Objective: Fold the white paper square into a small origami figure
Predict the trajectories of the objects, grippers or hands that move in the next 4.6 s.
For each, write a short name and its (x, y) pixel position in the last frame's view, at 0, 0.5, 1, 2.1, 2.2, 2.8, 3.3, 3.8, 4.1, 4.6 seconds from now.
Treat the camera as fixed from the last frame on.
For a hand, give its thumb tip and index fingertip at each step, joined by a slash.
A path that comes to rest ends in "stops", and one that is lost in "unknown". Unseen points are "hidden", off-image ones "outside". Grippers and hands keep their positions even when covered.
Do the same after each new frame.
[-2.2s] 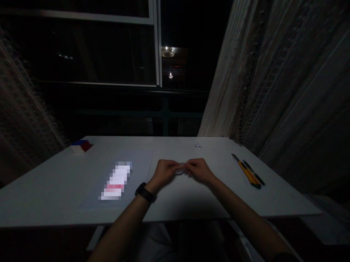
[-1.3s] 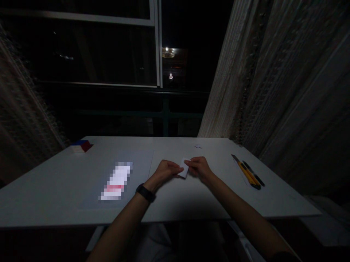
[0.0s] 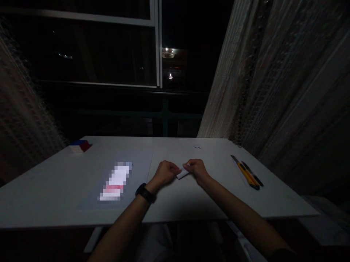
white paper square: (183, 172) (181, 173) (181, 167) (180, 165) (180, 165) (178, 165) (177, 164) (179, 162) (180, 162) (179, 169)
left hand: (182, 170)/(179, 173) (182, 170)/(180, 172) (181, 166)/(182, 168) (179, 159)/(178, 157) (178, 159)/(178, 157) (178, 159)/(174, 157) (175, 158)/(174, 161) (177, 156)/(176, 153) (177, 157)/(176, 153) (179, 162)/(178, 163)
right hand: (182, 166)/(186, 167) (181, 168)/(182, 168) (183, 162)/(185, 165) (179, 163)/(183, 158) (179, 163)/(183, 158) (178, 163)/(182, 159) (178, 164)/(179, 164) (181, 163)/(179, 163) (182, 160)/(179, 161) (182, 162)/(179, 164)

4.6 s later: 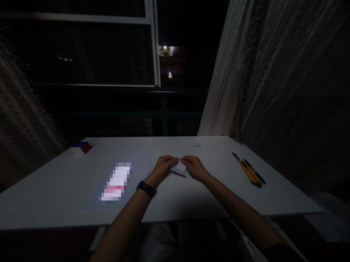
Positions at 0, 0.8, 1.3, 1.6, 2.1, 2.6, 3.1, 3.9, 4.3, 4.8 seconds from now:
white paper square: (179, 168) (176, 166) (182, 167) (187, 165) (181, 162) (182, 160) (179, 160) (176, 158) (176, 161) (179, 161)
left hand: (178, 160)/(178, 162) (176, 158)/(174, 162) (179, 163)/(180, 165) (179, 164)/(181, 166) (180, 161)/(176, 161) (179, 158)/(177, 152) (176, 156)/(176, 159) (172, 152)/(170, 155) (174, 154)/(173, 159) (174, 155)/(171, 160)
right hand: (182, 161)/(179, 163) (185, 161)/(186, 164) (184, 158)/(186, 162) (188, 157)/(190, 160) (185, 158)/(185, 154) (185, 162)/(184, 153) (183, 158)/(185, 153) (184, 162)/(183, 166) (182, 170)/(184, 164) (186, 161)/(186, 160)

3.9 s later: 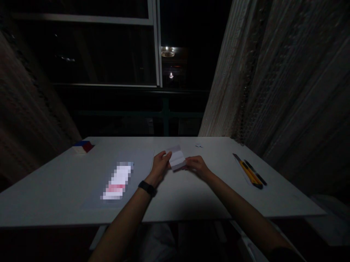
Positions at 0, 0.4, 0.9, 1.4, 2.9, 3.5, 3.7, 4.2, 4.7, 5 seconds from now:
white paper square: (177, 158) (176, 161) (180, 161) (187, 168) (183, 163) (182, 160) (183, 161) (181, 169) stops
left hand: (173, 153)/(171, 156) (175, 154)/(174, 159) (175, 155)/(172, 161) (180, 162)/(179, 160) (182, 163)/(180, 158) (181, 161)/(179, 159) (180, 161)/(178, 164) (180, 163)/(178, 165) (180, 166)/(176, 167) (178, 165)/(178, 162)
right hand: (185, 162)/(184, 166) (182, 170)/(184, 164) (186, 161)/(187, 161) (187, 165)/(185, 160) (186, 157)/(184, 155) (185, 157)/(183, 160) (186, 158)/(186, 162) (187, 164)/(184, 157) (188, 166)/(185, 164) (189, 166)/(184, 162)

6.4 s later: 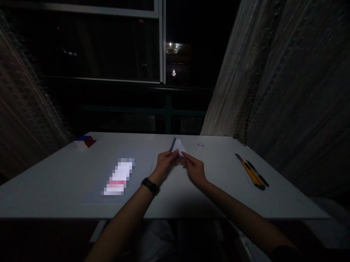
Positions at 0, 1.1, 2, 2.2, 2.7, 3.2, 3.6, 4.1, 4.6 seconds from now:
white paper square: (177, 148) (188, 152) (189, 146) (186, 146) (187, 146) (188, 147) (188, 149) (185, 155) (176, 149)
left hand: (178, 151)/(179, 155) (182, 156)/(182, 158) (179, 154)/(181, 150) (176, 152)/(178, 148) (179, 153)/(181, 148) (180, 155)/(181, 149) (183, 155)/(181, 155) (184, 158)/(181, 162) (178, 152)/(176, 156)
right hand: (185, 160)/(181, 152) (189, 154)/(189, 153) (186, 151)/(187, 151) (184, 148)/(185, 150) (184, 149)/(185, 150) (185, 149)/(186, 148) (184, 149)/(187, 148) (182, 155)/(185, 150) (177, 158)/(178, 162)

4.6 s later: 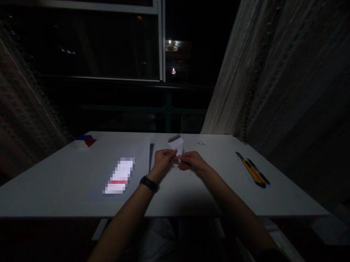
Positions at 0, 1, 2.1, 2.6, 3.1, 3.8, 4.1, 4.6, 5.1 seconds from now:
white paper square: (177, 148) (177, 146) (186, 145) (185, 144) (184, 146) (182, 151) (179, 149) (179, 149) (182, 153)
left hand: (178, 151)/(177, 154) (178, 150)/(176, 156) (178, 152)/(179, 146) (177, 151)/(178, 145) (175, 151)/(177, 146) (176, 150)/(176, 153) (173, 148)/(172, 152) (173, 148)/(172, 152) (182, 154)/(180, 160)
right hand: (178, 156)/(179, 160) (177, 160)/(180, 160) (183, 145)/(184, 149) (180, 146)/(182, 148) (180, 148)/(183, 145) (178, 152)/(180, 148) (178, 152)/(181, 154) (181, 150)/(184, 151) (185, 148)/(190, 151)

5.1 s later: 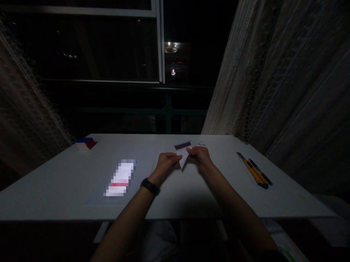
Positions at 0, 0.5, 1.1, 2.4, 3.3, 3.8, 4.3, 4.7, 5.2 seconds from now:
white paper square: (183, 154) (181, 151) (178, 149) (178, 147) (183, 155) (183, 155) stops
right hand: (186, 149)/(190, 152) (181, 152)/(183, 156) (177, 156)/(181, 161) (178, 156)/(182, 161) (184, 155)/(190, 157) (186, 152)/(192, 155) (188, 150)/(193, 153) (188, 150)/(193, 154) (183, 154)/(189, 157)

